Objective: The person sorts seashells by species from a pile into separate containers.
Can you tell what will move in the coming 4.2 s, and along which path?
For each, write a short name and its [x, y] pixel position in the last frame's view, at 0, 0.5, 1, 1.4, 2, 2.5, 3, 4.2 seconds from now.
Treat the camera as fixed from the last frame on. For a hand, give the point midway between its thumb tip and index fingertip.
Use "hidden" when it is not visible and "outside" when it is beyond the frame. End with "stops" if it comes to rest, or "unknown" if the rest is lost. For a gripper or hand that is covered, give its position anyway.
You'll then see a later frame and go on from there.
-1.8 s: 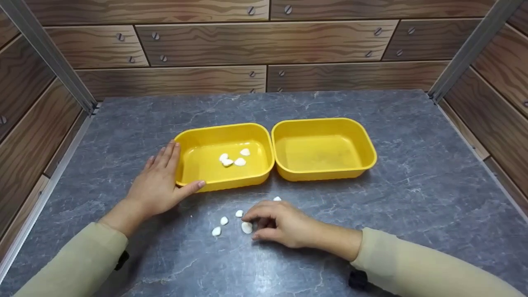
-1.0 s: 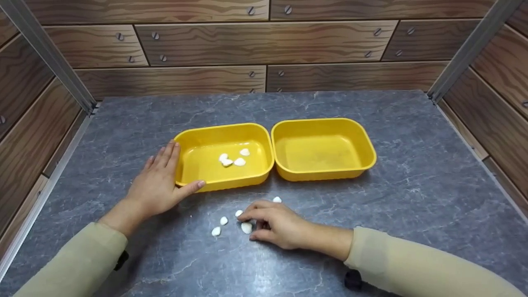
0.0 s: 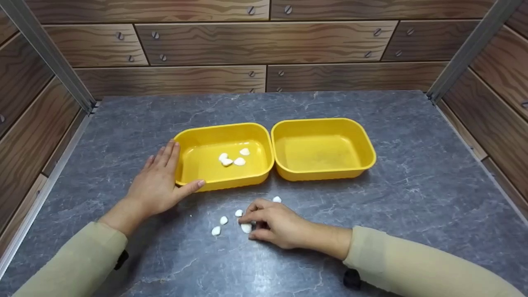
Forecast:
larger white seashell: [246, 228] [246, 228] [247, 229] [247, 229] [249, 230] [242, 206] [228, 164] [221, 161]
right hand: [252, 230] [252, 230] [252, 231] [253, 232] [254, 232] [248, 210] [235, 169] [228, 165]

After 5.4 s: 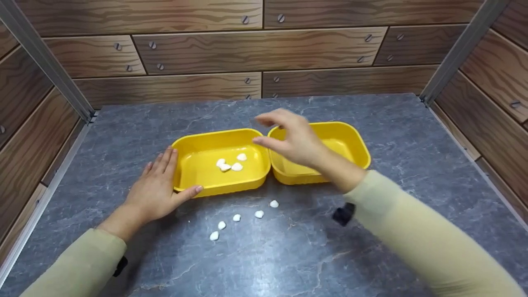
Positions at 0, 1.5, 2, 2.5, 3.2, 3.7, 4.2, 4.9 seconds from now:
right hand: [262, 135] [353, 151] unknown

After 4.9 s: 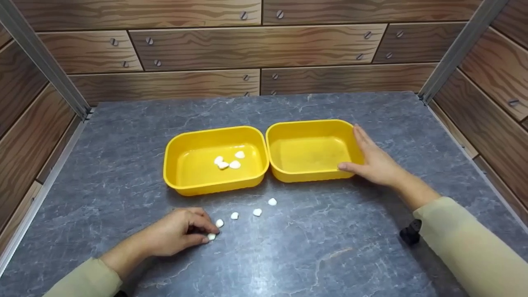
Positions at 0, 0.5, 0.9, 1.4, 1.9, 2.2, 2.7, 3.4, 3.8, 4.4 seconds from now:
small white seashell: [211, 237] [210, 236] [210, 237] [216, 222] [245, 179] [270, 154] [290, 145] [290, 159] stops
left hand: [225, 238] [222, 239] [221, 240] [230, 227] [259, 185] [282, 160] [300, 151] [307, 149] [295, 152] [255, 195]

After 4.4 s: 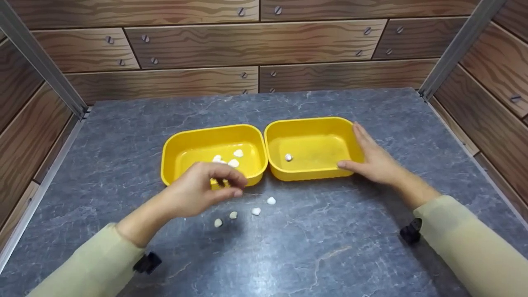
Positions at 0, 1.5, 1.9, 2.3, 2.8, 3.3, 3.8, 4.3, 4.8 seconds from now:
small white seashell: [218, 223] [218, 223] [217, 224] [217, 224] [217, 225] [229, 210] [260, 178] [289, 149] [301, 144]
left hand: [254, 195] [229, 225] [229, 227] [228, 228] [228, 229] [243, 214] [272, 185] [299, 155] [311, 149]

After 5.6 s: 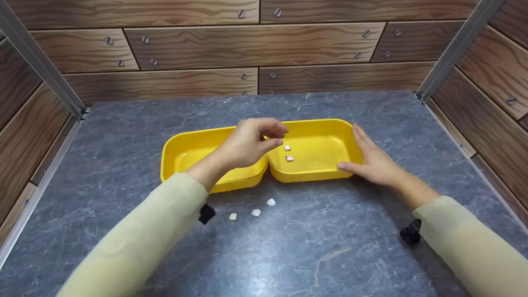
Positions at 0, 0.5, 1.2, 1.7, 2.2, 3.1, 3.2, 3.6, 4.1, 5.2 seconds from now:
small white seashell: [233, 216] [233, 216] [233, 216] [233, 216] [233, 216] [231, 219] [231, 219] [231, 219] [230, 221] [247, 202]
left hand: [293, 143] [275, 169] [248, 211] [240, 222] [244, 221] [244, 221] [244, 221] [244, 220] [242, 221] [260, 201]

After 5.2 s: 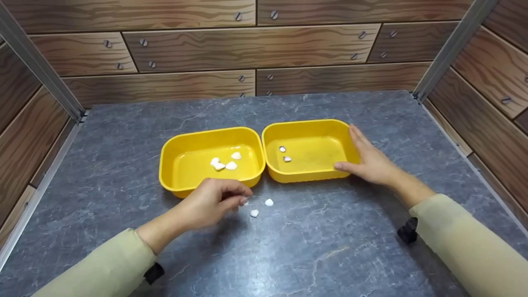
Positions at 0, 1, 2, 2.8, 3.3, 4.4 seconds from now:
small white seashell: [245, 202] [286, 143] [304, 161] stops
left hand: [258, 201] [295, 148] [291, 158] [264, 207] [261, 216] [263, 216]

